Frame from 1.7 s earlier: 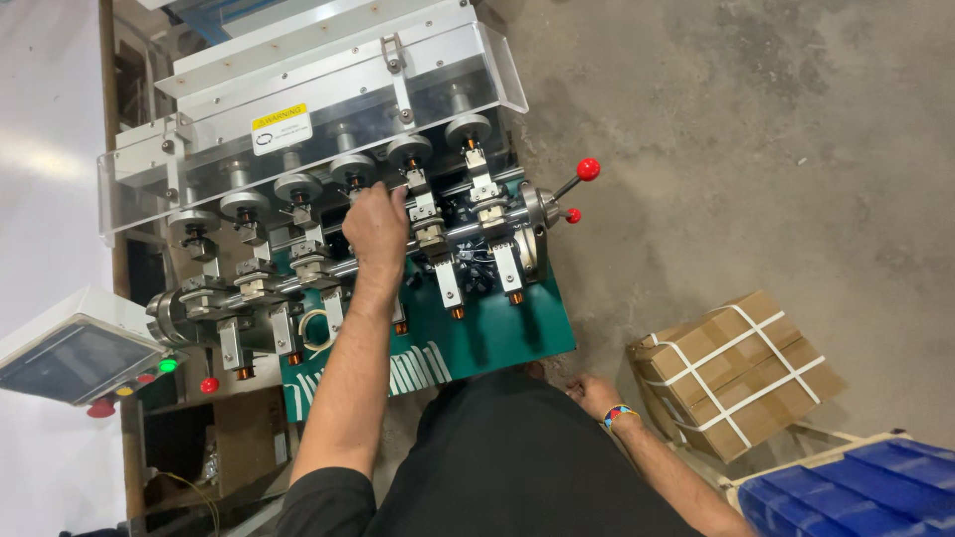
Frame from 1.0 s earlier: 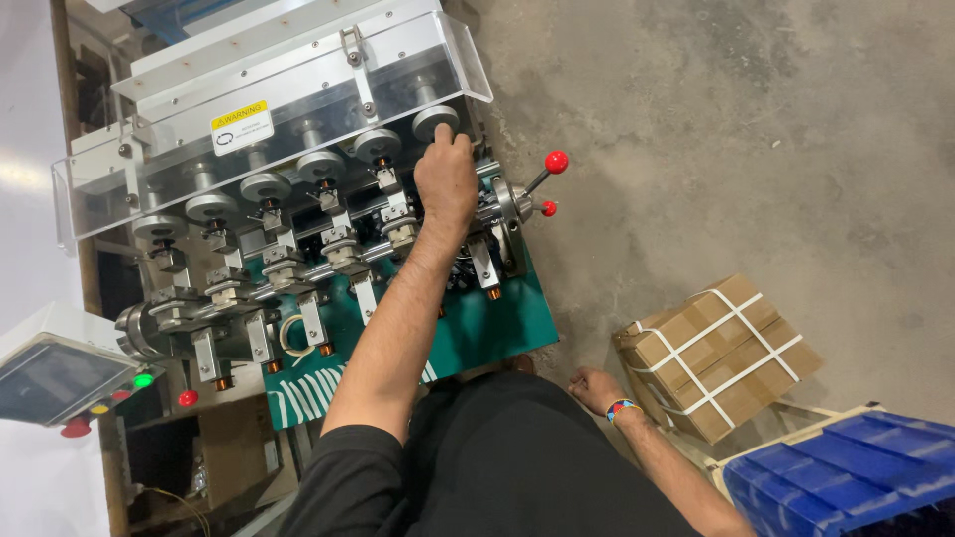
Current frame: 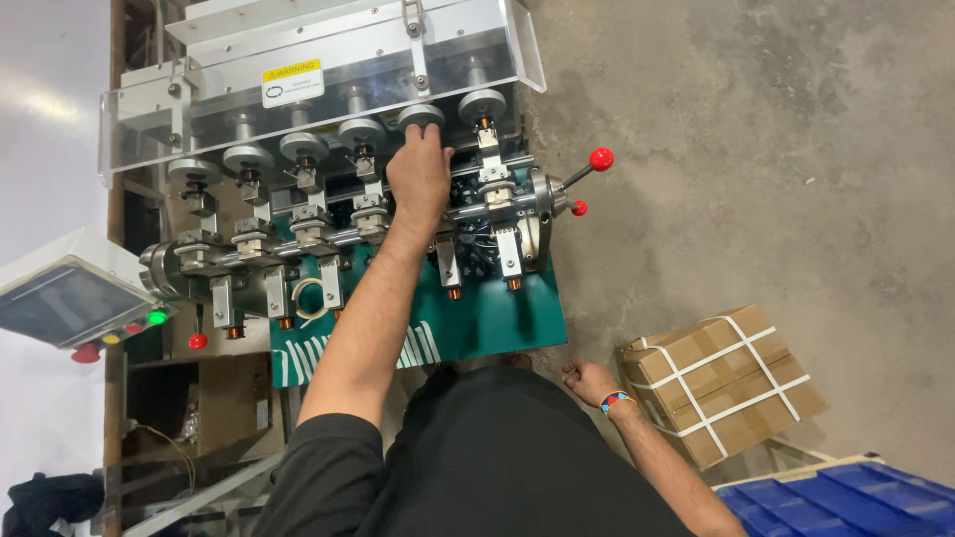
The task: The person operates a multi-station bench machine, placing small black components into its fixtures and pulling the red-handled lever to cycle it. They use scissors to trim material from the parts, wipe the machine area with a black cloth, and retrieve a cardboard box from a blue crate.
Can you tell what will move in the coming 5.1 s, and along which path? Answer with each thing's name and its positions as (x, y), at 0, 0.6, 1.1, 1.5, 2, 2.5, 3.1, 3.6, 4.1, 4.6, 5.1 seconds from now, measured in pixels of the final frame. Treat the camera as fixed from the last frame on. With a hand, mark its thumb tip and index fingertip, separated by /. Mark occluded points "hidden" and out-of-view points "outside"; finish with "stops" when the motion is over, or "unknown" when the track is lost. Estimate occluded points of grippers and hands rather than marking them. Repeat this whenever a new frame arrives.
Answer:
black bobbin with copper winding: (513, 283) (513, 283) (513, 283) (518, 291) (472, 368) (361, 376) (374, 393) (384, 343) (388, 380) (377, 355) (369, 366)
white tape strip: (430, 342) (430, 342) (430, 342) (430, 342) (430, 342) (430, 342) (430, 342) (430, 342) (408, 342) (353, 385) (328, 379)
left hand: (452, 146)/(434, 135) (489, 168)/(472, 146) (463, 292)/(453, 300) (510, 312)/(497, 327) (442, 382)/(448, 356) (339, 393)/(341, 363) (361, 400)/(374, 379) (382, 350)/(381, 333) (387, 388)/(381, 370) (369, 377)/(367, 349) (349, 374)/(362, 358)
right hand: (549, 370)/(553, 359) (557, 379)/(557, 367) (538, 306)/(532, 295) (512, 273)/(495, 287) (471, 353)/(469, 383) (371, 363)/(378, 393) (374, 376)/(382, 378) (405, 371)/(409, 372) (409, 321)/(411, 320) (377, 362)/(376, 342) (368, 389)/(369, 384)

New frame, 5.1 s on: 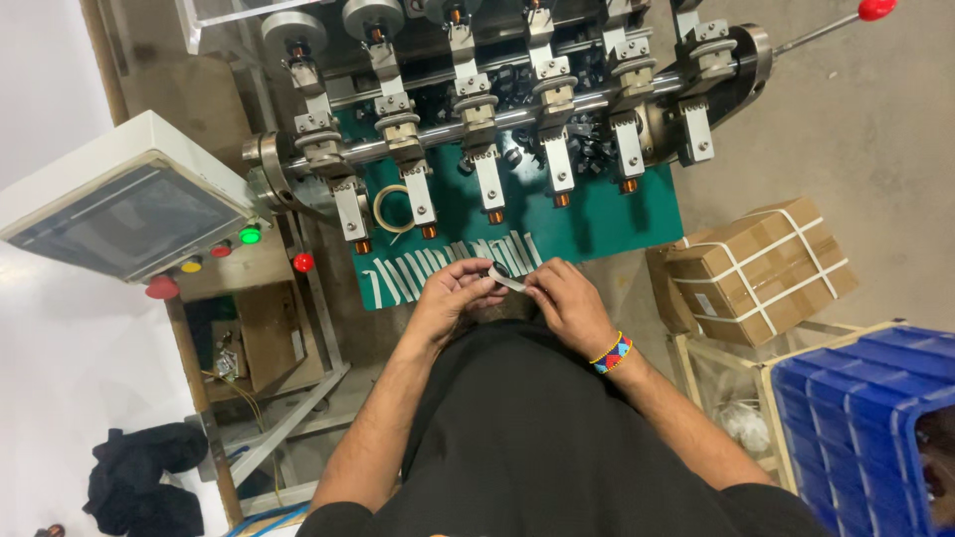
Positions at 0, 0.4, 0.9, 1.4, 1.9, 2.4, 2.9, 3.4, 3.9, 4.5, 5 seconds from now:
black bobbin with copper winding: (500, 272) (507, 288) (531, 272) (615, 238) (620, 203) stops
black bobbin with copper winding: (630, 185) (630, 185) (630, 185) (630, 185) (630, 185) (594, 243) (498, 240) (528, 252) (510, 261) (524, 292) (491, 282)
white tape strip: (509, 282) (503, 290) (542, 272) hidden hidden hidden hidden hidden hidden hidden hidden
white tape strip: (533, 248) (533, 248) (533, 248) (533, 248) (533, 248) (533, 248) (533, 248) (533, 248) (533, 248) (536, 248) (524, 291)
left hand: (485, 280)/(491, 263) (492, 290)/(507, 282) (534, 285)/(531, 252) (608, 213)/(629, 174) (568, 213)/(565, 217) (578, 268)/(578, 235) (501, 254)/(492, 228) (527, 268)/(523, 243) (508, 272)/(496, 254) (522, 302)/(510, 281) (498, 293)/(486, 268)
right hand: (529, 293)/(530, 287) (518, 283)/(520, 272) (542, 261)/(543, 256) (614, 234)/(614, 228) (626, 213)/(615, 200) (592, 228)/(588, 256) (534, 269)/(530, 289) (540, 269)/(546, 276) (556, 258)/(554, 233) (517, 232)/(510, 217) (518, 294)/(517, 283)

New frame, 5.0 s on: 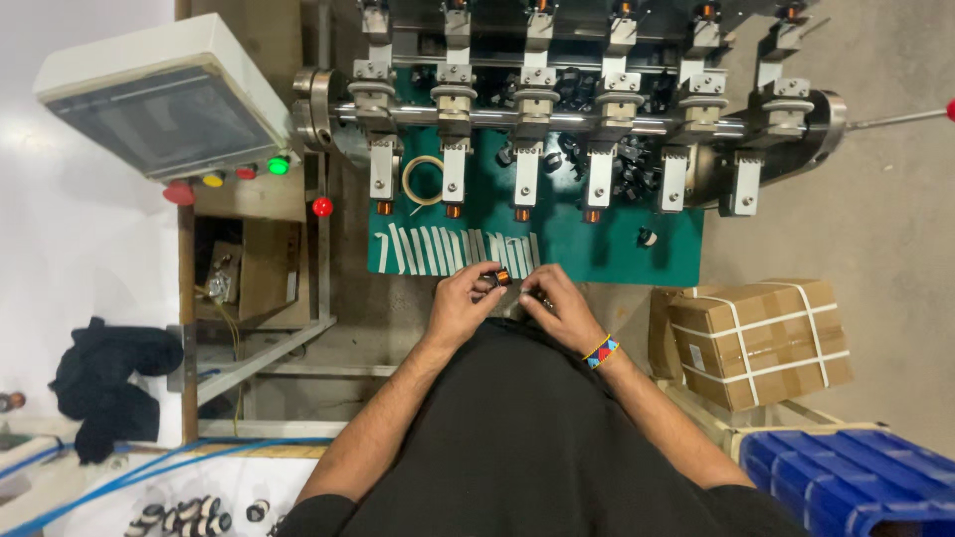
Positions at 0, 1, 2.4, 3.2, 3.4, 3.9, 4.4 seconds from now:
black bobbin with copper winding: (500, 277) (525, 279) (661, 246) stops
black bobbin with copper winding: (592, 216) (592, 216) (592, 216) (557, 275) (533, 274) (526, 293) (551, 245)
left hand: (503, 290)/(498, 262) (507, 276)/(520, 266) (602, 182)/(594, 180) (542, 291)/(554, 254) (523, 292)/(538, 258) (515, 293)/(525, 275) (540, 259)/(538, 236)
right hand: (523, 297)/(525, 286) (547, 280)/(548, 276) (648, 243)/(660, 217) (562, 257)/(554, 291) (547, 253)/(545, 292) (545, 267)/(544, 273) (541, 286)/(538, 296)

